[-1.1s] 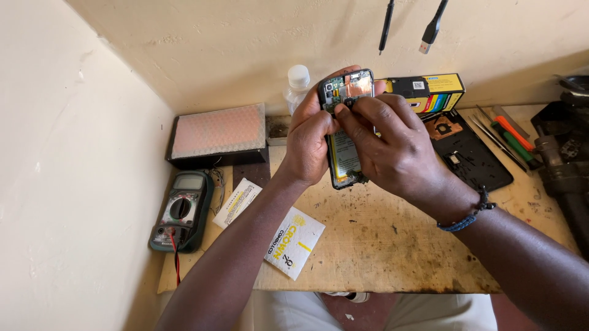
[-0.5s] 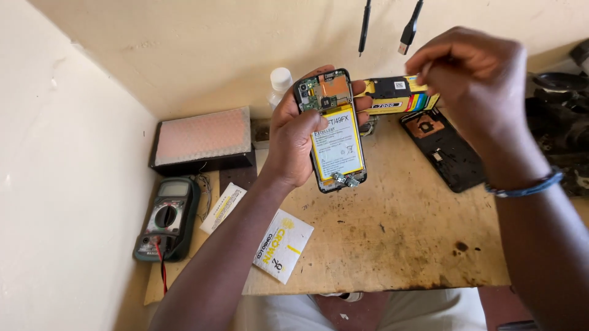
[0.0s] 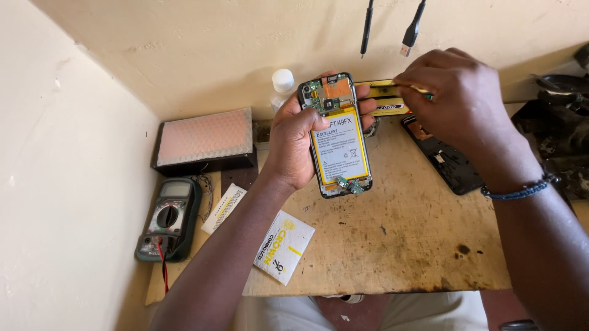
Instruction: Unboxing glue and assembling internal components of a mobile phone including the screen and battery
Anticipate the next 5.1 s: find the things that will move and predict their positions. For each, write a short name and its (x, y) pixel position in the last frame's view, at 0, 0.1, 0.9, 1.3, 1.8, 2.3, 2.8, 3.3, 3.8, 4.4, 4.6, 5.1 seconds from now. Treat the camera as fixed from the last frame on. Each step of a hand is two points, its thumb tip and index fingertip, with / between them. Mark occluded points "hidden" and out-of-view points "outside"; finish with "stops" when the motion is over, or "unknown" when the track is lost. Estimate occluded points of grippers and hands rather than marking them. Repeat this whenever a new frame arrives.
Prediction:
opened smartphone with yellow-edged battery: (335, 135) (336, 137) (338, 140) (322, 127) (332, 138) (336, 142) (338, 144) (342, 151) (341, 150) (341, 153) (339, 150) (330, 128)
small black plastic motherboard cover: (387, 90) (393, 70) (354, 89) (391, 168) (379, 181) stops
left hand: (327, 126)/(341, 80) (328, 127)/(342, 80) (330, 130)/(341, 85) (313, 118)/(325, 72) (326, 124)/(339, 82) (335, 112)/(347, 88) (310, 83)/(350, 91) (313, 89)/(350, 105) (315, 94)/(359, 93) (330, 90)/(367, 84) (324, 87)/(352, 89) (315, 91)/(328, 68)
right hand: (402, 84)/(397, 79) (411, 69)/(406, 68) (372, 89)/(371, 83) (401, 156)/(391, 164) (371, 129)/(363, 126) (373, 138)/(377, 135) (358, 122)/(357, 118) (339, 132)/(338, 126) (340, 134)/(339, 127) (341, 130)/(341, 126) (347, 131)/(346, 127) (350, 153)/(350, 139)

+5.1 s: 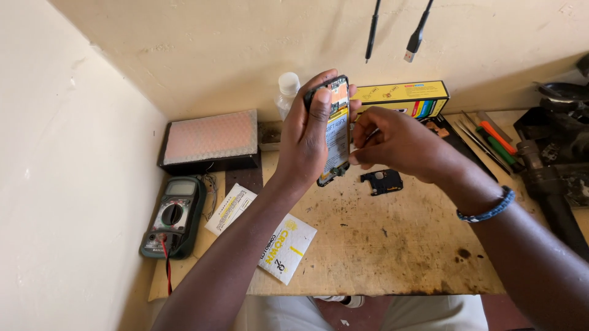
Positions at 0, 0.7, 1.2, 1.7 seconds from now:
opened smartphone with yellow-edged battery: (335, 131) (345, 125) (344, 123) (333, 117)
left hand: (322, 94)/(334, 72) (353, 119)/(361, 82) (349, 115)/(357, 78) (334, 105)/(340, 70)
right hand: (353, 155)/(354, 142) (326, 157)/(332, 135) (326, 158)/(334, 134) (326, 154)/(339, 128)

